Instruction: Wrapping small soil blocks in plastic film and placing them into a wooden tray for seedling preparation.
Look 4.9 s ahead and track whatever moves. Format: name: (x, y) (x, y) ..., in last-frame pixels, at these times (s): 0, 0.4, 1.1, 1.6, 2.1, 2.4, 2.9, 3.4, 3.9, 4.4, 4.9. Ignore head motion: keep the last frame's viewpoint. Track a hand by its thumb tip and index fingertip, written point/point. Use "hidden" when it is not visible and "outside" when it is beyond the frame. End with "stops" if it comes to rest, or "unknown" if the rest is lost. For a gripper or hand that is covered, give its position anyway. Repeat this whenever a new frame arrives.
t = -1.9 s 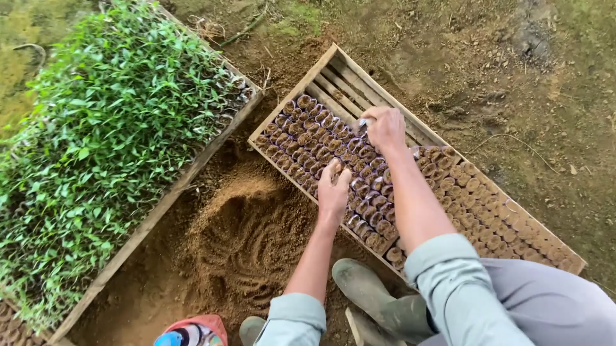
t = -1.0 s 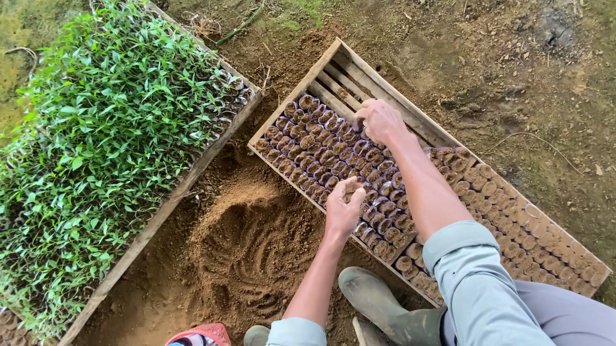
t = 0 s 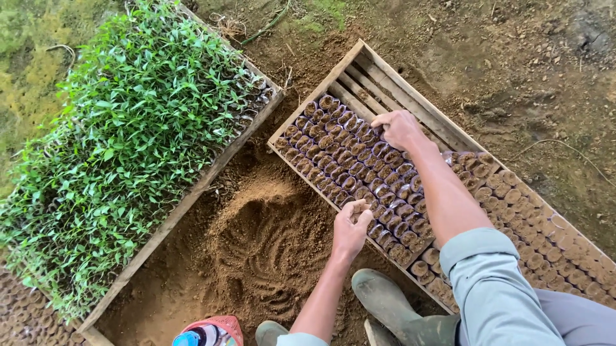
small clear plastic sleeve: hidden hidden hidden hidden hidden hidden hidden hidden (209, 322) (258, 315) (271, 319)
left hand: (368, 215)/(365, 202) (367, 221)/(363, 209) (373, 215)/(366, 203) (306, 259)/(305, 251) (298, 301)/(296, 295) (273, 322)/(272, 314) (259, 321)/(258, 312) (254, 318)/(252, 315) (265, 306)/(264, 309) (253, 315)/(254, 313) (269, 324)/(265, 326)
right hand: (385, 126)/(368, 127) (381, 129)/(370, 128) (383, 124)/(375, 114) (323, 221)/(319, 217) (289, 270)/(290, 262) (256, 299)/(256, 293) (231, 309)/(234, 308) (221, 318)/(228, 319) (214, 323)/(211, 321) (265, 316)/(260, 315) (280, 318)/(279, 311)

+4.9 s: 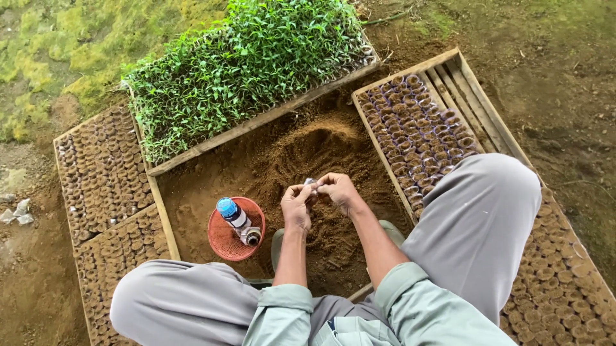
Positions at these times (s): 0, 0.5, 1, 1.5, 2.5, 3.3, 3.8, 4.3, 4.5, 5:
small clear plastic sleeve: (310, 184) (311, 186) (317, 184) (316, 185) (319, 188) (321, 190) (310, 189) (310, 199) (311, 191) (304, 194)
left hand: (308, 184)/(304, 186) (311, 186)/(303, 189) (294, 181)/(302, 188) (312, 186)/(309, 182) (317, 189)/(306, 177) (316, 189)/(306, 178) (302, 189)/(298, 186) (308, 195)/(306, 194) (302, 197)/(304, 194) (298, 194)/(298, 195)
right hand: (316, 187)/(317, 182) (315, 185)/(317, 184) (325, 177)/(324, 179) (324, 187)/(324, 184) (326, 181)/(326, 183) (327, 180)/(327, 183) (326, 188)/(325, 184) (310, 197)/(310, 193) (314, 187)/(315, 188) (311, 190)/(311, 191)

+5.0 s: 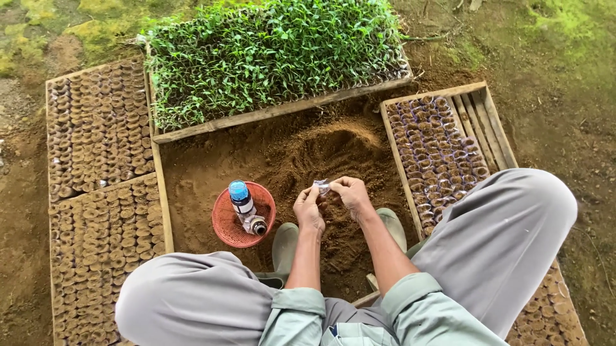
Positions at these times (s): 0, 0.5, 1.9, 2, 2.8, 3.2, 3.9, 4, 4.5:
small clear plastic sleeve: (321, 186) (317, 187) (333, 178) (333, 178) (336, 182) (340, 178) (337, 179) (336, 179) (333, 184)
left hand: (316, 186)/(315, 187) (313, 185)/(312, 186) (327, 178)/(327, 182) (325, 178)/(327, 183) (329, 181)/(329, 184) (344, 188)/(337, 179) (341, 185)/(333, 183) (339, 186)/(336, 188) (332, 190)/(332, 193)
right hand: (331, 184)/(330, 185) (322, 193)/(322, 188) (338, 187)/(338, 183) (338, 187)/(338, 184) (343, 182)/(341, 181) (344, 180)/(343, 181) (343, 182)/(342, 183) (342, 184)/(341, 184) (338, 188)/(338, 189)

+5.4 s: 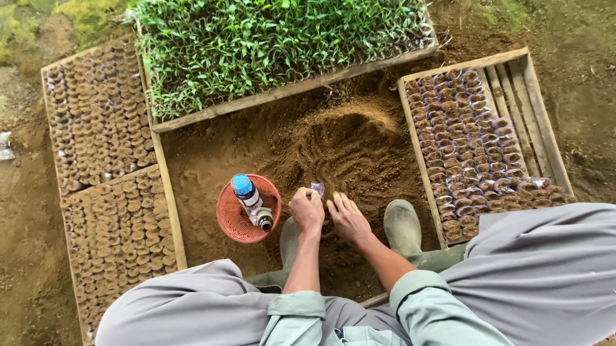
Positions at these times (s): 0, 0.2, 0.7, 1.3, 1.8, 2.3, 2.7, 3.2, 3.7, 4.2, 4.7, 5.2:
small clear plastic sleeve: (317, 189) (318, 188) (321, 189) (325, 188) (326, 189) (332, 189) (329, 192) stops
left hand: (312, 195)/(317, 197) (314, 195)/(317, 196) (319, 195)/(320, 196) (327, 193)/(328, 194) (328, 193)/(329, 194) (333, 194)/(334, 194) (327, 189)/(333, 190) (319, 187)/(324, 180) (320, 186)/(323, 177) (322, 187)/(327, 178) stops
right hand: (335, 215)/(330, 200) (343, 209)/(341, 209) (337, 185)/(333, 183) (333, 190)/(332, 186) (342, 187)/(341, 182) (339, 191)/(336, 187) (337, 193)/(334, 188) (342, 195)/(337, 187) (328, 198)/(325, 189) (327, 194)/(329, 194) (326, 196)/(329, 196) (327, 197)/(325, 183)

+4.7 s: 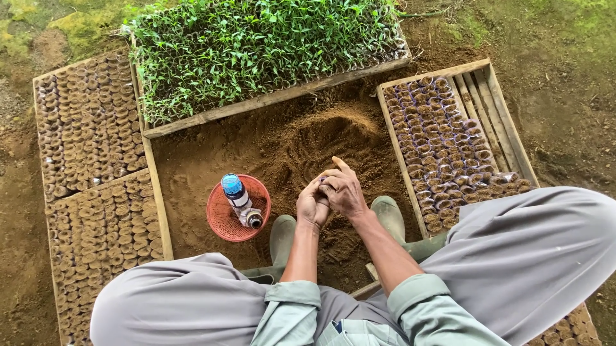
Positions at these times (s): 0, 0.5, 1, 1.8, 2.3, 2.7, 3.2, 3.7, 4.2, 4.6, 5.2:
small clear plastic sleeve: (321, 185) (320, 182) (319, 179) (318, 187) (304, 185) (300, 184) (302, 185) (304, 183) (308, 181) (307, 185) (308, 187)
left hand: (318, 181)/(323, 173) (317, 180)/(320, 171) (312, 177)/(314, 168) (310, 185)/(311, 182) (291, 180)/(295, 172) (287, 180)/(293, 172) (289, 181)/(294, 173) (292, 179)/(296, 171) (297, 177)/(301, 170) (295, 177)/(300, 174) (299, 180)/(302, 176)
right hand: (319, 186)/(322, 187) (320, 187)/(319, 174) (324, 184)/(327, 190) (329, 187)/(326, 185) (323, 208)/(338, 190) (327, 206)/(341, 185) (315, 205)/(321, 191) (322, 194)/(333, 197) (340, 170)/(337, 176) (341, 165)/(335, 174) (343, 172)/(339, 177)

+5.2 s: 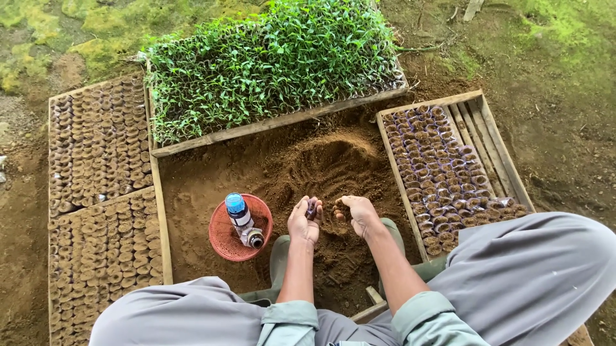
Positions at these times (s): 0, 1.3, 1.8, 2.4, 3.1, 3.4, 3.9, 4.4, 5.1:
left hand: (302, 201)/(305, 197) (302, 199)/(304, 196) (301, 200)/(304, 196) (303, 201)/(306, 194) (306, 200)/(308, 192) (307, 200)/(309, 193) (309, 199)/(311, 193) (312, 198)/(316, 191) (308, 199)/(310, 193)
right hand: (345, 194)/(341, 199) (344, 194)/(340, 199) (344, 195)/(341, 199) (335, 189)/(331, 194) (327, 192)/(324, 195) (325, 193)/(322, 197) (322, 194)/(319, 194) (322, 205)/(327, 195) (320, 212)/(319, 206)

